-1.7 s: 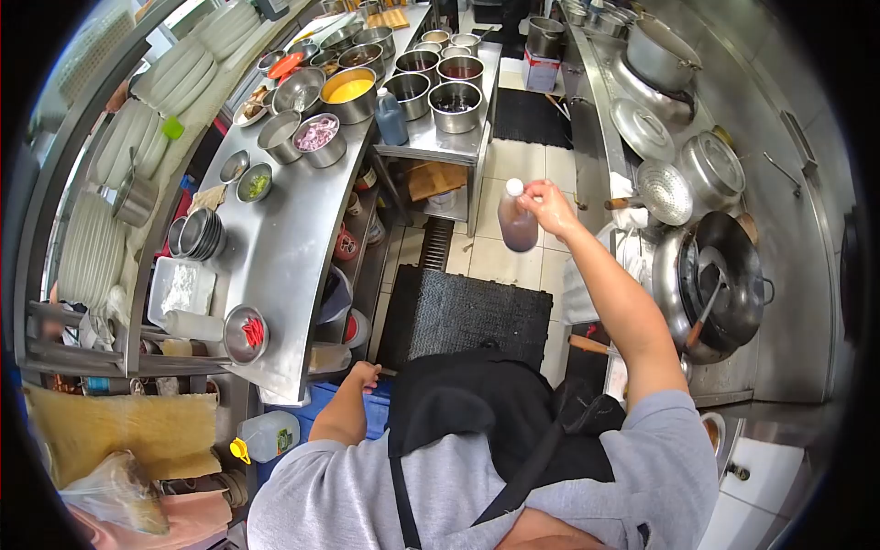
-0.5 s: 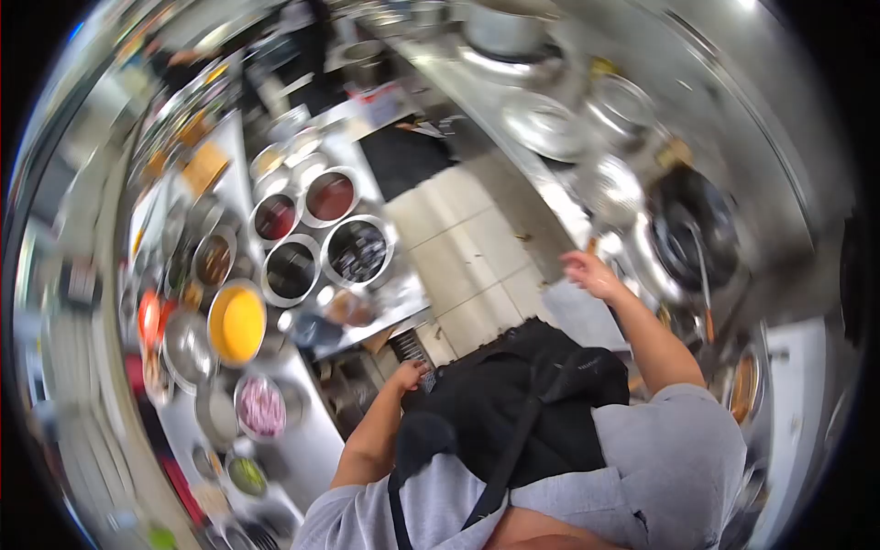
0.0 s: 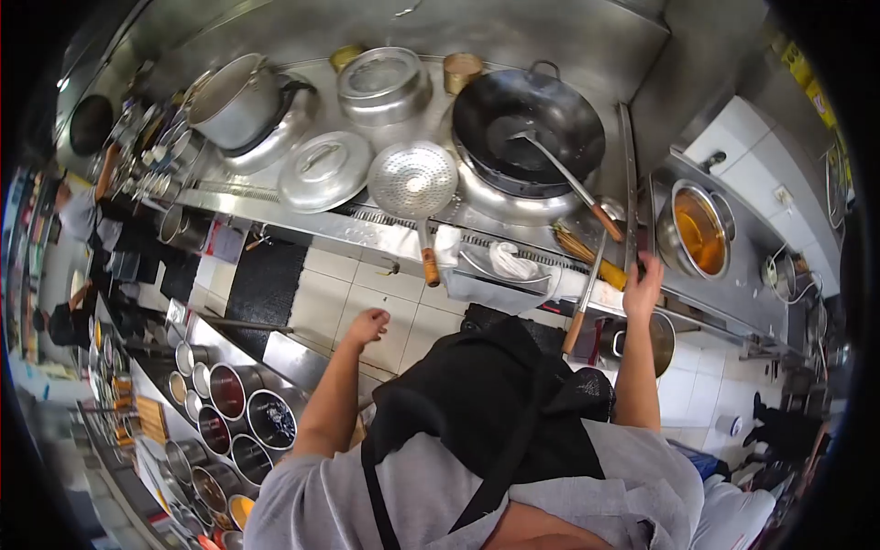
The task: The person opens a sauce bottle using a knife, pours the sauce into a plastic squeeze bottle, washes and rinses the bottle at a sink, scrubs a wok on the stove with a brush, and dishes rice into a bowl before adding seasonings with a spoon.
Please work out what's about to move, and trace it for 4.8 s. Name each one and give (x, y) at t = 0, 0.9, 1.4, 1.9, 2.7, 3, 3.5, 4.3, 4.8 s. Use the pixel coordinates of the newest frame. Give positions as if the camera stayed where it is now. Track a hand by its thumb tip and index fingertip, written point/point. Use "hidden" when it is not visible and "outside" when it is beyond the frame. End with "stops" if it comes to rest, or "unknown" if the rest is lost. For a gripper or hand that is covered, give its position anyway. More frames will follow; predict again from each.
metal wok spatula with wooden handle: (565, 176) (425, 77) (385, 101) (394, 116) (269, 158) (268, 172) (274, 167) (269, 177) (269, 177)
left hand: (389, 315)/(389, 315) (357, 121)/(362, 122) (379, 111)/(381, 113) (389, 127)/(393, 131) (254, 184)/(255, 166) (253, 188)/(257, 171) (258, 186)/(258, 177) (317, 171)/(319, 153) (397, 246)/(408, 237)
right hand: (632, 268)/(639, 257) (429, 116)/(435, 94) (391, 122)/(400, 114) (397, 150)/(409, 134) (379, 227)/(371, 220) (370, 225)/(371, 223) (365, 237)/(369, 234) (453, 361)/(453, 345) (544, 334)/(547, 316)

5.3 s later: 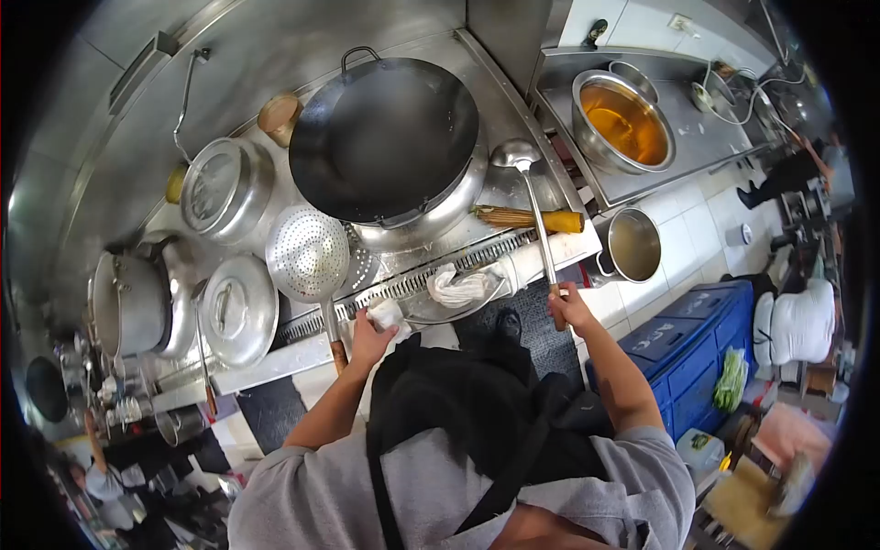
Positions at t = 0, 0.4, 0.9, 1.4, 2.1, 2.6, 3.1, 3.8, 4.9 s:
black wok: (384, 140) (384, 140) (384, 140) (384, 140) (375, 138) (369, 140) stops
small folded white cloth: (386, 316) (381, 317) (238, 348) (379, 268) (349, 226) (341, 226) (335, 226) (330, 224) (320, 230)
bamboo wok brush: (531, 219) (531, 219) (526, 218) (578, 221) (336, 141) (344, 121) (360, 119) (420, 124) (422, 122)
left hand: (394, 329)/(367, 310) (390, 323)/(366, 311) (223, 365)/(234, 320) (366, 258)/(392, 253) (357, 221)/(341, 226) (353, 222)/(334, 227) (349, 224)/(329, 226) (342, 222)/(326, 222) (322, 220)/(323, 231)
right hand: (551, 298)/(559, 289) (573, 296)/(577, 277) (567, 225)/(562, 212) (618, 232)/(614, 217) (356, 149)/(357, 138) (367, 126)/(367, 116) (385, 131)/(383, 116) (425, 125)/(421, 118) (422, 113)/(418, 106)

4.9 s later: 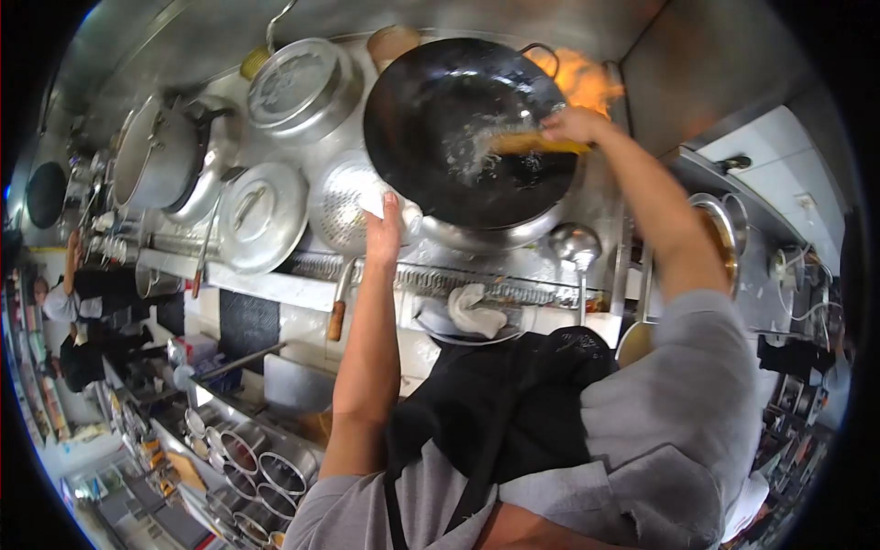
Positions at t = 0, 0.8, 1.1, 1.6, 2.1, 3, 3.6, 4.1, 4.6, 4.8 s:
black wok: (469, 133) (470, 131) (471, 134) (478, 142) (480, 140) (503, 139) (474, 135) (480, 132) (475, 135) (474, 137)
small folded white cloth: (380, 203) (386, 197) (384, 196) (396, 217) (395, 222) (409, 235) (431, 226) (446, 230) (446, 234) (431, 241)
bamboo wok brush: (533, 143) (434, 111) (544, 150) (533, 196) (491, 190) (587, 236) (642, 28) (423, 174) (462, 117) (490, 140)
left hand: (387, 198)/(382, 201) (403, 208)/(389, 191) (401, 199)/(396, 192) (409, 210)/(409, 209) (406, 200)/(407, 204) (418, 252)/(383, 205) (433, 224)/(428, 219) (453, 223)/(447, 219) (449, 225)/(441, 221) (430, 228)/(434, 223)
right hand: (540, 141)/(540, 128) (458, 140)/(470, 126) (555, 159)/(555, 143) (539, 191)/(545, 180) (497, 198)/(506, 185) (594, 245)/(587, 238) (617, 60)/(635, 48) (450, 177)/(451, 155) (469, 128)/(479, 118) (513, 148)/(519, 134)

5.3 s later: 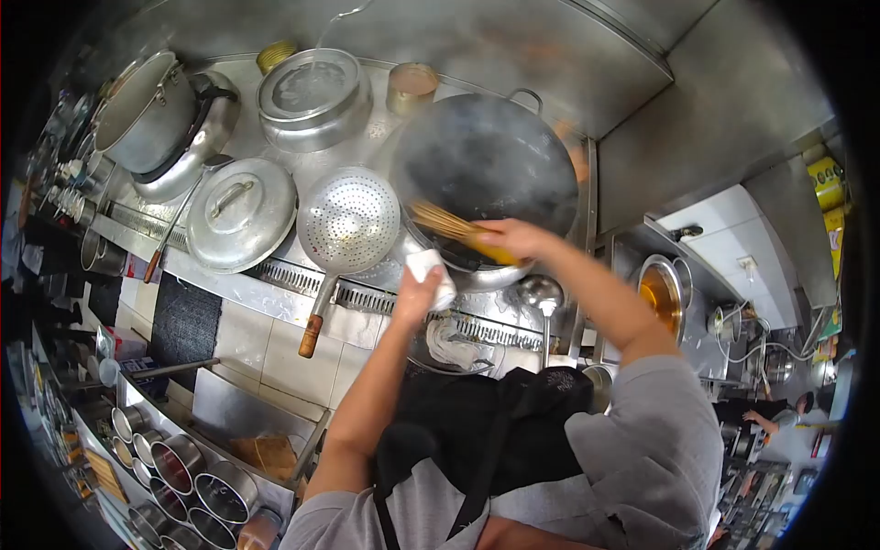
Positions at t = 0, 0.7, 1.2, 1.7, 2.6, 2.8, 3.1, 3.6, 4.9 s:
small folded white cloth: (430, 275) (373, 326) (373, 326) (373, 326) (373, 326) (373, 326) (373, 326) hidden hidden
bamboo wok brush: (466, 234) (519, 231) (526, 313) hidden hidden hidden hidden hidden hidden
steel bowl of white rice: hidden hidden outside outside outside outside outside outside (99, 508)
left hand: (438, 270)/(427, 263) (384, 333)/(357, 304) (378, 393)/(375, 378) (417, 498)/(410, 491) outside outside outside outside (175, 514)/(175, 511)
right hand: (493, 233)/(490, 222) (528, 230)/(520, 214) (538, 338)/(546, 318) (509, 335)/(506, 320) (473, 431)/(472, 419) (452, 456)/(452, 443) (353, 535)/(339, 516) (350, 433)/(338, 423) (107, 423)/(109, 421)

